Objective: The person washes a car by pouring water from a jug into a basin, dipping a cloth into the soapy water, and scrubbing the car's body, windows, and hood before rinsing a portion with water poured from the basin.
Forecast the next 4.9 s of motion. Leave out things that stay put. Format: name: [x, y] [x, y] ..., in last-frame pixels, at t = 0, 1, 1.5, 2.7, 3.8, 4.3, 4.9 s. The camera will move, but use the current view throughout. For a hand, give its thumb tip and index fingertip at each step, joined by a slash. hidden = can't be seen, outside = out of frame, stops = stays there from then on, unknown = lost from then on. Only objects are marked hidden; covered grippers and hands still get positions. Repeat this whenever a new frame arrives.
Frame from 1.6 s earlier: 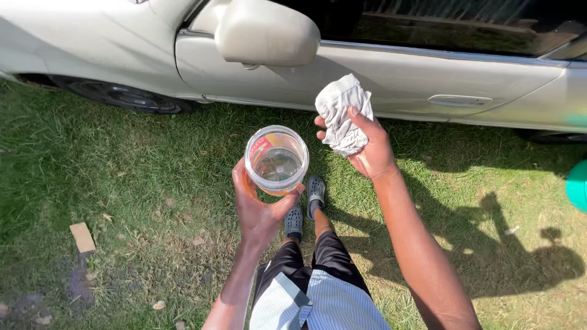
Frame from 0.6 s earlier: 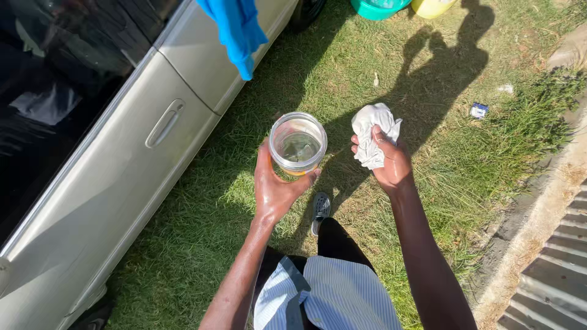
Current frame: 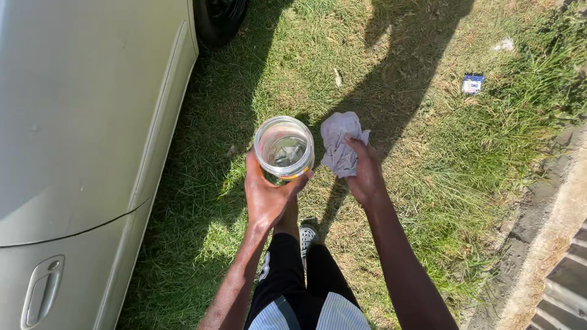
clear plastic peanut butter jar: [283, 149] outside outside outside stops
white cloth: [343, 143] outside outside outside outside outside outside
left hand: [309, 173]/[271, 144] outside outside outside outside outside [10, 149]/[19, 194]
right hand: [351, 140]/[342, 133] outside outside outside outside outside [44, 23]/[45, 17]

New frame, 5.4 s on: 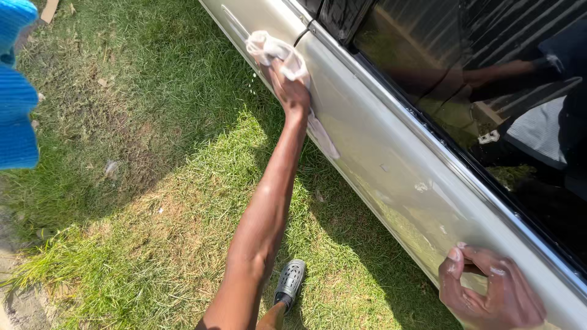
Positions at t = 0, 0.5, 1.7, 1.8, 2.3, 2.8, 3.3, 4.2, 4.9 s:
white cloth: [280, 60] [454, 217] outside outside outside stops
teal plastic basin: outside outside outside outside outside outside outside [154, 205] [91, 90]
left hand: [269, 61]/[277, 47] [465, 232]/[490, 187] outside outside outside outside [311, 322]/[316, 313] [81, 211]/[86, 204] [23, 104]/[29, 100]
right hand: [453, 257]/[463, 261] [450, 272]/[450, 269] outside outside outside outside outside [190, 184]/[205, 191] [111, 44]/[133, 47]

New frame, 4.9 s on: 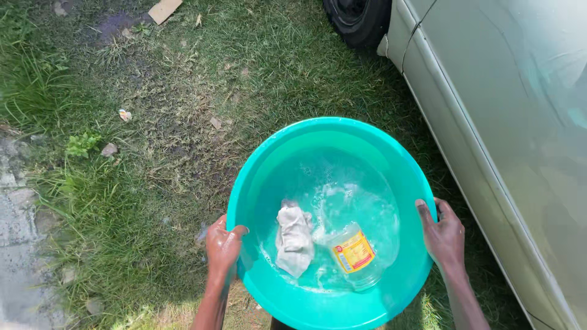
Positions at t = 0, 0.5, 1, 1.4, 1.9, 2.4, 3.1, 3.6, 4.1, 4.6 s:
clear plastic peanut butter jar: [354, 255] [354, 255] [354, 255] [354, 255] [354, 255] [354, 255] [354, 255] outside outside outside
white cloth: [293, 239] [293, 239] [293, 239] [293, 239] [293, 239] [293, 239] outside outside outside outside
teal plastic basin: [331, 224] [269, 67] outside outside outside outside outside stops
left hand: [244, 229]/[247, 220] [186, 71]/[190, 65] outside outside outside outside outside outside outside outside
right hand: [420, 205]/[428, 204] [351, 62]/[362, 69] outside outside outside outside outside outside outside outside

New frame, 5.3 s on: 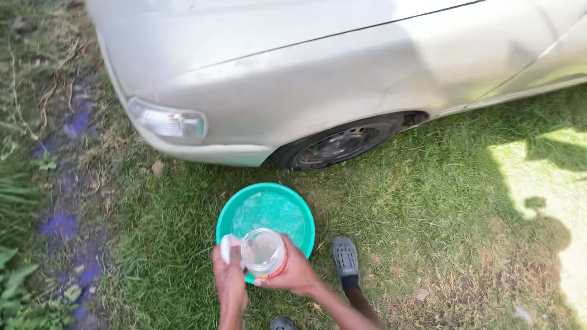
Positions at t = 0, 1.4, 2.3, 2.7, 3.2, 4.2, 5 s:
clear plastic peanut butter jar: [264, 254] [301, 211] [297, 233] [267, 272] [268, 223] [360, 109] [303, 236]
white cloth: [230, 248] [281, 173] [241, 232] [245, 242] [233, 240] [306, 20] [304, 36]
left hand: [232, 243]/[230, 239] [272, 162]/[274, 163] [250, 238]/[244, 228] [249, 246]/[242, 238] [218, 241]/[225, 232] [312, 37]/[306, 18] [309, 65]/[306, 34]
right hand: [257, 284]/[267, 233] [314, 197]/[328, 162] [290, 226]/[283, 216] [264, 257]/[267, 241] [255, 232]/[270, 207] [353, 100]/[376, 61] [310, 191]/[326, 166]

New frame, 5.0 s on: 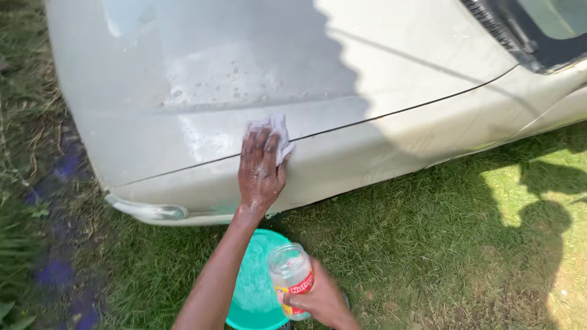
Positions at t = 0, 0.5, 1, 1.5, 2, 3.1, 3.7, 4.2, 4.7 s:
clear plastic peanut butter jar: [293, 280] [391, 63] [452, 6] [439, 26] [517, 65] [555, 113] [562, 60] outside [567, 20]
white cloth: [272, 138] [381, 25] [354, 3] [388, 25] [470, 22] [513, 48] outside outside outside
left hand: [280, 158]/[275, 133] [367, 52]/[363, 19] [352, 34]/[350, 3] [392, 60]/[396, 29] [471, 54]/[481, 26] [511, 78]/[511, 58] [465, 9]/outside [457, 31]/outside [458, 1]/outside
right hand: [285, 291]/[303, 252] [376, 93]/[429, 29] [432, 29]/outside [425, 47]/[450, 16] [497, 79]/[527, 60] [534, 124]/[567, 114] [528, 91]/outside outside [533, 49]/[577, 11]

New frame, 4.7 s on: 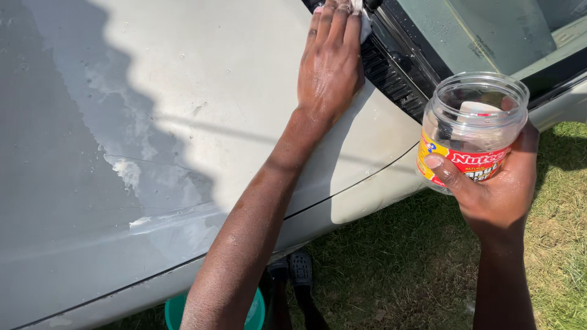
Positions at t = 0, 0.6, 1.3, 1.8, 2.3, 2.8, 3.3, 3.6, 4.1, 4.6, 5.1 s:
clear plastic peanut butter jar: [471, 134] [462, 166] [289, 279] outside [270, 269] [263, 270] [263, 270] [263, 270] hidden hidden hidden
white cloth: [353, 18] [258, 115] [241, 157] stops
teal plastic basin: [216, 312] [216, 312] [216, 312] [216, 312] [216, 312] [220, 291] outside outside outside outside outside
left hand: [353, 48]/[356, 11] [252, 166]/[264, 130] [212, 288]/[210, 269] outside outside [185, 317]/[168, 321] outside outside outside outside outside
right hand: [431, 162]/[491, 104] [425, 186]/[481, 133] [291, 322]/[317, 221] outside/[216, 316] [265, 279]/[278, 259] [279, 271]/[285, 268] [253, 300]/[260, 298] outside outside outside outside

